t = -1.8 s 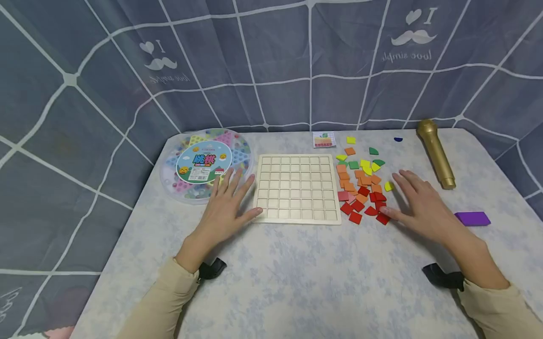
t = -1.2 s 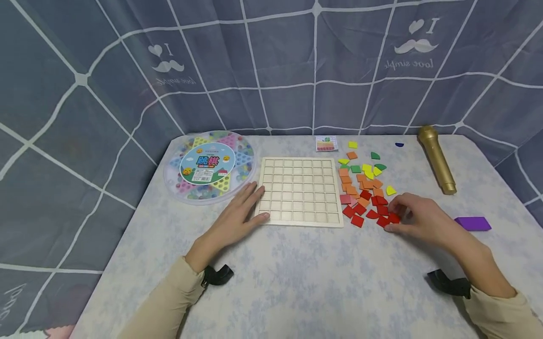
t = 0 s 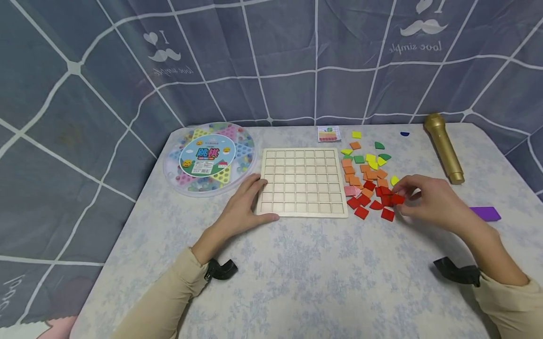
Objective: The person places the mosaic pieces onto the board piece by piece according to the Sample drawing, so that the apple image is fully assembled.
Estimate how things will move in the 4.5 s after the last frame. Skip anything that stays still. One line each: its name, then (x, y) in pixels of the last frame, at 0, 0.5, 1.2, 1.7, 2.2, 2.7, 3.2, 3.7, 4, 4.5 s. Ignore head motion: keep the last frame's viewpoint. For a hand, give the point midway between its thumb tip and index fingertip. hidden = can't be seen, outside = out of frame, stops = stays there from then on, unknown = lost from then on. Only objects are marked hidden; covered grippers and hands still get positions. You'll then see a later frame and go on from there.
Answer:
red square mosaic piece: (396, 200) (346, 196) (327, 198) stops
red square mosaic piece: (350, 191) hidden hidden hidden hidden (352, 191) (350, 189) (339, 192) (326, 198) (316, 206)
right hand: (392, 203) (344, 198) (327, 199) (327, 199) (339, 189) (349, 192) (347, 191) (336, 195) (324, 201) (313, 208)

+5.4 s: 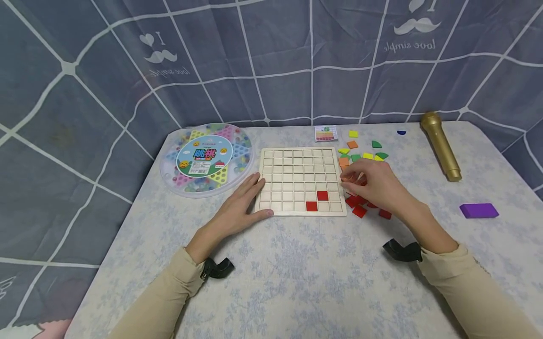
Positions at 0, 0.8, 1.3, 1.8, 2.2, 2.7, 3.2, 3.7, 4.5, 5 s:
red square mosaic piece: hidden (352, 190) (336, 189) (317, 194) (312, 195) stops
red square mosaic piece: (367, 184) (367, 184) (367, 184) (367, 184) (367, 184) (367, 184) (367, 184) (366, 183) (356, 183) (326, 195)
right hand: (340, 184) (349, 191) (335, 189) (316, 192) (311, 193) (314, 194) (353, 174) (366, 184) (354, 186) (325, 197)

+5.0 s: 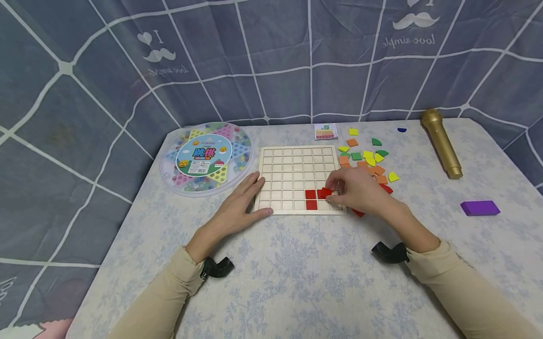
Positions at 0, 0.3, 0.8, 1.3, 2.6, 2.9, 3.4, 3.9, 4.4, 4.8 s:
red square mosaic piece: (326, 193) (318, 196) (316, 197) (305, 202) (299, 204) stops
orange square mosaic piece: (347, 176) (347, 176) (347, 176) (347, 176) hidden (347, 175) (346, 175) (333, 178) (321, 184) (321, 184)
right hand: (325, 196) (316, 198) (313, 199) (304, 204) (339, 176) (348, 176) (346, 179) (334, 182) (322, 186) (313, 191)

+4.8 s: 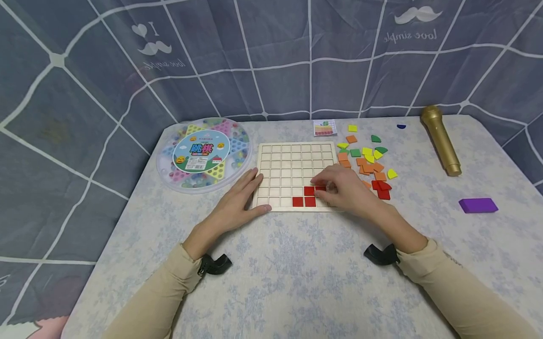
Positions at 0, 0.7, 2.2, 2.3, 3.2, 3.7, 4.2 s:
orange square mosaic piece: (345, 164) (345, 164) (331, 168) (325, 172) (317, 171) stops
right hand: (312, 189) (339, 167) (331, 169) (326, 171) (315, 179) (312, 180) (319, 175)

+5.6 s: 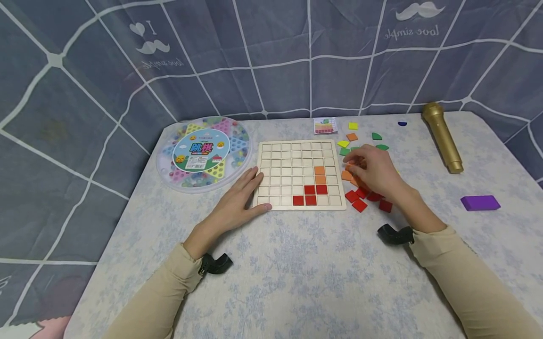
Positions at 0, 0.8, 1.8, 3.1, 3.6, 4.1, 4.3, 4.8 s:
orange square mosaic piece: (347, 161) (312, 179) stops
orange square mosaic piece: (369, 164) (369, 164) (369, 164) hidden (368, 165) (342, 171) (330, 174) (317, 176)
right hand: (344, 166) (316, 174) (309, 185) (351, 163) (365, 166) (338, 172) (327, 176) (316, 178)

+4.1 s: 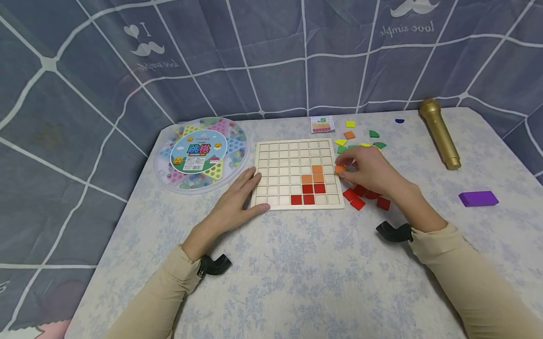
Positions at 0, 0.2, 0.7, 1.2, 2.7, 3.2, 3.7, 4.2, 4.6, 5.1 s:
orange square mosaic piece: (339, 169) (327, 173) (314, 176) (306, 170) stops
orange square mosaic piece: (359, 158) (359, 158) (359, 158) (359, 158) (360, 158) (359, 160) (356, 163) (352, 163) (326, 169) (317, 176)
right hand: (336, 170) (324, 174) (313, 177) (307, 175) (356, 161) (356, 163) (354, 166) (350, 162) (324, 168) (315, 175)

